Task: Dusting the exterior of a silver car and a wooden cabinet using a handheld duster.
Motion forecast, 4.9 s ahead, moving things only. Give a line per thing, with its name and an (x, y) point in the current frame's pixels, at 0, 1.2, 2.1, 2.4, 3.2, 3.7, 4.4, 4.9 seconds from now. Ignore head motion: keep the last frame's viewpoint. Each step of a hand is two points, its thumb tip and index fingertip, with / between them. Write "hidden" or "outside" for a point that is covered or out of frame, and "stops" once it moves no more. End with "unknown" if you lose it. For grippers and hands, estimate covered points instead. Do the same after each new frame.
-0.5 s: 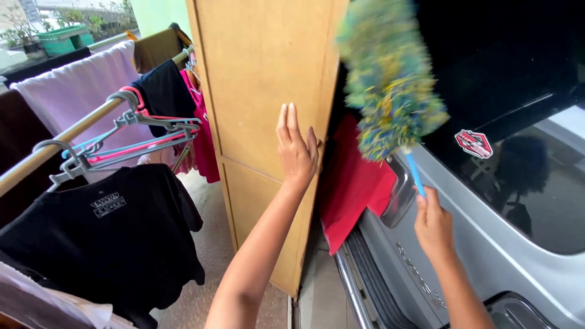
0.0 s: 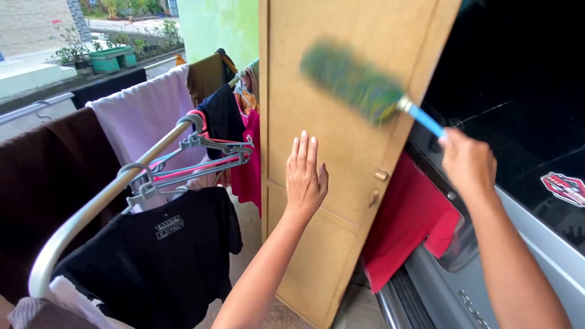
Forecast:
green-yellow fluffy duster with blue handle: (367, 91) outside outside outside outside outside outside outside
left hand: (320, 165)/(315, 140) (268, 145)/(255, 115) (228, 113)/(210, 80) (201, 107)/(178, 76) (215, 101)/(194, 67) (234, 103)/(219, 68) (218, 111)/(201, 79) (249, 111)/(237, 79)
right hand: (444, 144)/(439, 142) (427, 48)/(420, 12) outside outside outside outside outside outside

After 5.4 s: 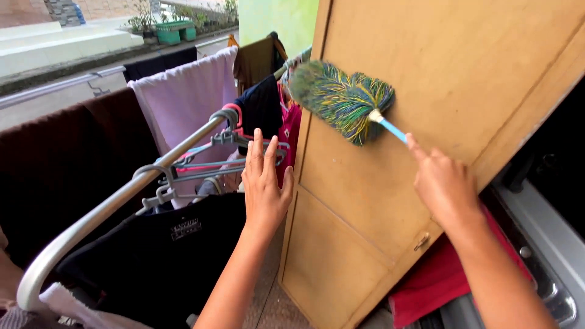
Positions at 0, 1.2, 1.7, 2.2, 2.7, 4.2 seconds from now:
green-yellow fluffy duster with blue handle: (354, 106) (360, 244) (355, 213) (363, 201) (360, 203) (365, 240)
left hand: (289, 170)/(277, 138) (282, 249)/(270, 222) (290, 257)/(279, 229) (296, 263)/(286, 234) (285, 266)/(274, 238) (342, 312)/(333, 282)
right hand: (429, 167)/(411, 136) (417, 321)/(408, 293) (391, 302)/(388, 277) (393, 296)/(393, 272) (391, 297)/(390, 275) (425, 300)/(420, 285)

